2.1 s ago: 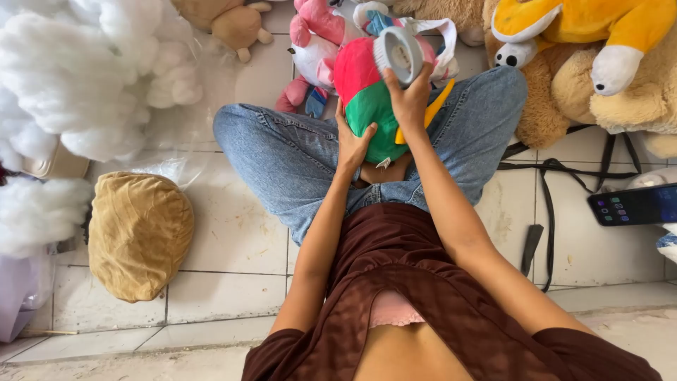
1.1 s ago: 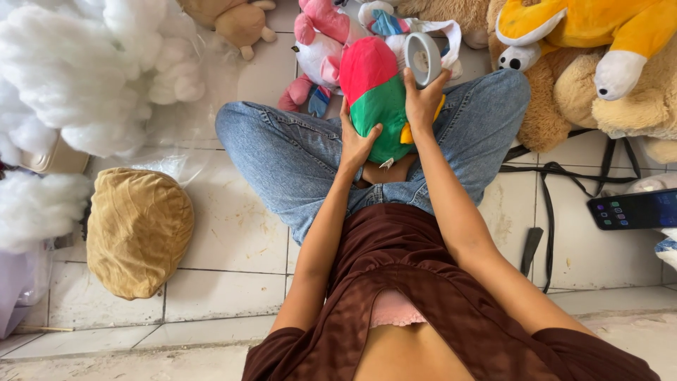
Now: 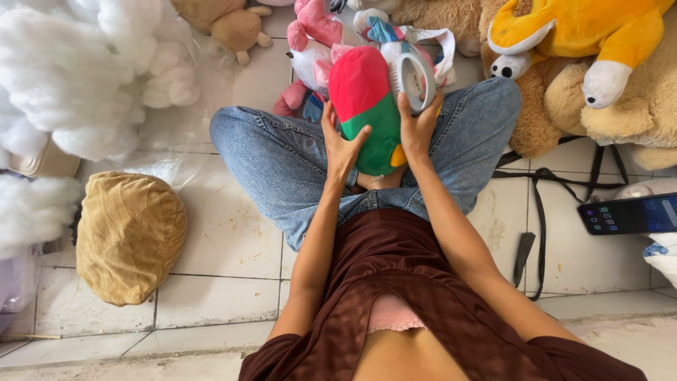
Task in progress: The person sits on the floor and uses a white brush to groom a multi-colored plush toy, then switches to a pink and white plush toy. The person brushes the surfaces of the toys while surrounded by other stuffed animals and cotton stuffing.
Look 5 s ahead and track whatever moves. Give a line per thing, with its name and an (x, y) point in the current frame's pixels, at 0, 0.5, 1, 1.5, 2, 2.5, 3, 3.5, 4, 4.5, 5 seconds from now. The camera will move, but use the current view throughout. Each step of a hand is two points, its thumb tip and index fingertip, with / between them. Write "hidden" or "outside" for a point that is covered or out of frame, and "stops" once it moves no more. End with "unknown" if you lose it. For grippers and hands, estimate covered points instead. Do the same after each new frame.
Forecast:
red and green plush toy: (366, 109) (348, 127) (358, 137) (374, 139) (378, 128) (369, 135) (347, 131) (343, 144) (340, 137) (353, 143) (376, 146)
white scrub brush with loop handle: (413, 80) (380, 113) (394, 76) (407, 93) (422, 103) (407, 106) (373, 147) (364, 106) (356, 166) (384, 131) (427, 91)
left hand: (371, 127)/(329, 99) (331, 71)/(332, 74) (335, 103)/(323, 96) (363, 123)/(353, 109) (386, 120)/(368, 106) (383, 131)/(363, 98) (331, 123)/(325, 100) (332, 149)/(328, 130) (313, 142)/(304, 125) (332, 144)/(325, 127) (350, 154)/(353, 138)
right hand: (400, 94)/(426, 91) (370, 136)/(396, 117) (390, 91)/(405, 85) (403, 103)/(422, 99) (402, 121)/(424, 118) (396, 132)/(408, 106) (357, 184)/(369, 142) (347, 138)/(360, 102) (348, 200)/(359, 167) (365, 162)/(382, 126) (404, 118)/(422, 95)

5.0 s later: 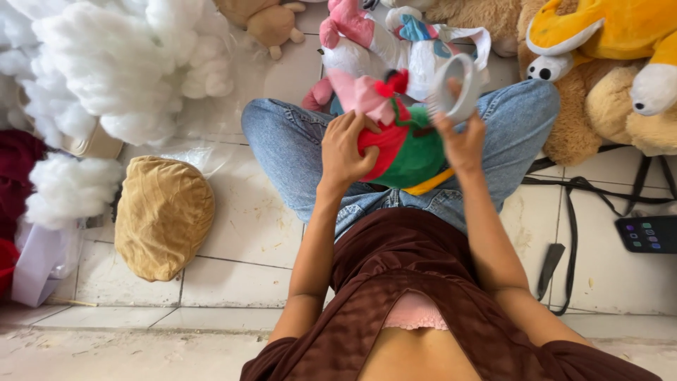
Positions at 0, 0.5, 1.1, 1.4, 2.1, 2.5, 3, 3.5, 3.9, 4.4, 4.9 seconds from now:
red and green plush toy: (398, 143) (410, 155) (403, 150) (400, 142) (395, 147) (392, 150) (398, 150) (401, 150) (403, 148) (397, 150) (397, 145)
white scrub brush with loop handle: (453, 89) (449, 103) (442, 101) (451, 91) (447, 127) (436, 135) (427, 113) (441, 99) (430, 101) (417, 111) (434, 100)
left hand: (371, 150)/(375, 134) (393, 165)/(397, 165) (375, 159)/(380, 153) (357, 132)/(353, 131) (377, 135)/(371, 116) (378, 139)/(394, 126) (387, 138)/(398, 139) (392, 138)/(401, 141) (391, 136)/(403, 138) (388, 142)/(400, 145) (385, 133)/(383, 113)
right hand: (427, 115)/(448, 93) (433, 111)/(445, 109) (438, 103)/(439, 99) (443, 105)/(448, 86) (436, 149)/(444, 123) (422, 161)/(429, 131) (423, 133)/(422, 111) (428, 113)/(437, 105) (413, 112)/(426, 105) (413, 118)/(413, 104) (421, 104)/(431, 100)

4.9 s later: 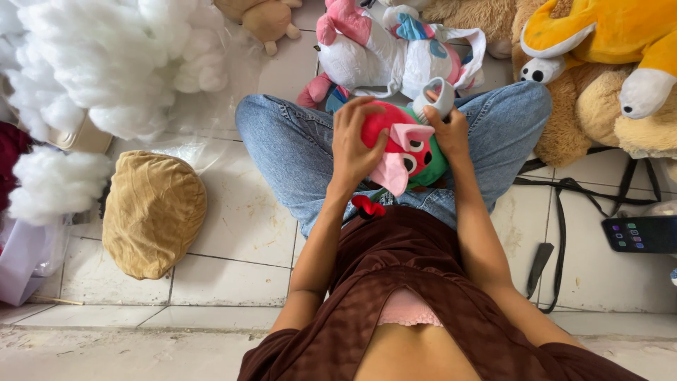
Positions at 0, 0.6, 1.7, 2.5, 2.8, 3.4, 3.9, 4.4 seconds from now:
red and green plush toy: (398, 144) (396, 129) (367, 134) (371, 135) (379, 130) (369, 142) (371, 136) (372, 136)
white scrub brush with loop handle: (434, 99) (446, 108) (398, 102) (397, 105) (436, 105) (378, 91) (411, 149) (400, 126)
left hand: (385, 131)/(384, 111) (404, 147)/(406, 111) (369, 136)/(347, 124) (373, 136)/(353, 124) (371, 130)/(350, 117) (353, 150)/(351, 132) (354, 138)/(350, 122) (353, 141)/(355, 128)
right hand: (421, 103)/(430, 100) (437, 113)/(446, 101) (385, 119)/(399, 93) (383, 129)/(393, 99) (414, 122)/(434, 108) (376, 124)/(387, 96) (405, 179)/(421, 157) (399, 153)/(410, 128)

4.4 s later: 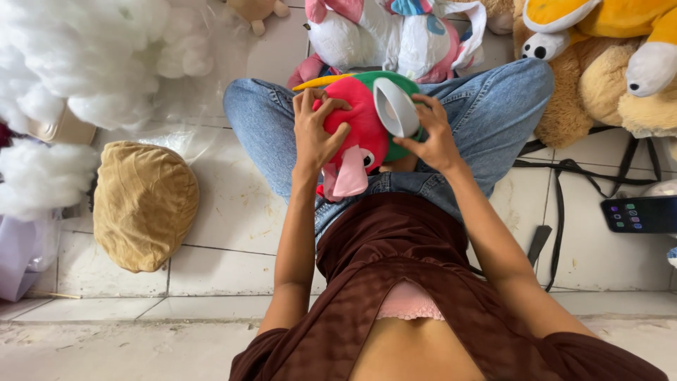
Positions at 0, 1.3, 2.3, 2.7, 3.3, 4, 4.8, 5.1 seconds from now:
red and green plush toy: (365, 120) (368, 128) (398, 127) (383, 117) (376, 119) (381, 120) (378, 141) (371, 147)
white scrub brush with loop handle: (395, 108) (386, 75) (451, 76) (441, 100) (413, 106) (446, 88) (432, 117) (433, 129)
left hand: (345, 125)/(346, 112) (353, 134)/(358, 122) (381, 144)/(355, 109) (361, 141)/(371, 104) (382, 131)/(363, 119) (383, 137)/(365, 125) (429, 72)/(407, 83) (420, 82)/(411, 63)
right hand: (393, 137)/(405, 110) (379, 108)/(396, 84) (445, 94)/(455, 70) (429, 123)/(440, 95) (398, 130)/(424, 105) (433, 104)/(459, 86) (426, 134)/(442, 133) (423, 149)/(445, 144)

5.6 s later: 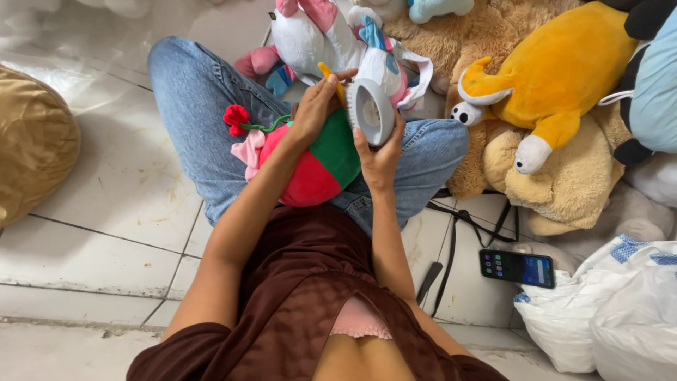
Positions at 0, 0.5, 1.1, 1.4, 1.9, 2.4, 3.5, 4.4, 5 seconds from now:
red and green plush toy: (312, 157) (318, 156) (321, 157) (311, 159) (314, 156) (318, 147) (326, 108) (326, 108) (334, 140)
white scrub brush with loop handle: (370, 111) (416, 149) (411, 137) (379, 127) (374, 132) (423, 130) (390, 163) (395, 145) (414, 148)
left hand: (334, 76)/(356, 71) (341, 79)/(358, 77) (340, 78)/(346, 86) (331, 78)/(339, 85) (328, 76)/(337, 84) (346, 89)/(362, 88) (276, 136)/(274, 128) (324, 156)/(328, 150) (319, 140)/(320, 142)
right hand: (357, 131)/(389, 108) (406, 155)/(423, 157) (399, 147)/(418, 146) (366, 147)/(388, 142) (360, 153)/(384, 143) (412, 139)/(425, 142) (381, 172)/(393, 173) (378, 159)/(403, 156) (387, 167)/(409, 162)

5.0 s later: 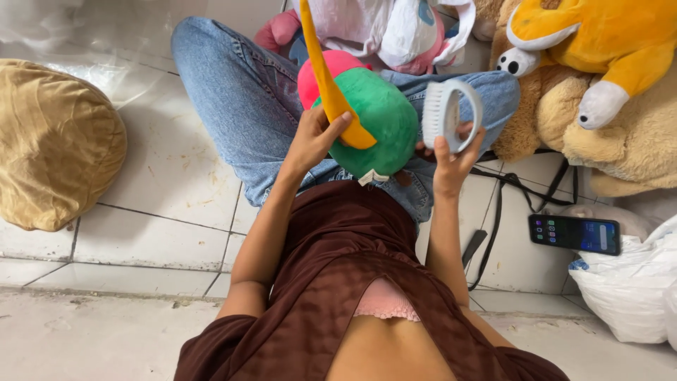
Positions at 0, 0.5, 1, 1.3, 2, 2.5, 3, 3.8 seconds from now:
red and green plush toy: (360, 114) (346, 101) (350, 107) (340, 105) (347, 105) (353, 100) (351, 89) (365, 77)
white scrub brush with loop handle: (451, 115) (406, 151) (422, 101) (483, 86) (445, 118) (450, 122) (397, 128) (395, 118)
left hand: (344, 115)/(346, 117) (359, 67)/(367, 65) (380, 108)/(391, 85) (353, 103)/(368, 82) (374, 110)/(383, 94) (382, 61)/(388, 61) (303, 52)/(316, 39) (388, 128)/(378, 65)
right hand: (420, 139)/(445, 132) (406, 175)/(415, 160) (412, 125)/(445, 102) (468, 107)/(515, 83) (423, 145)/(454, 131) (444, 135)/(458, 137) (392, 143)/(407, 140) (384, 137)/(415, 124)

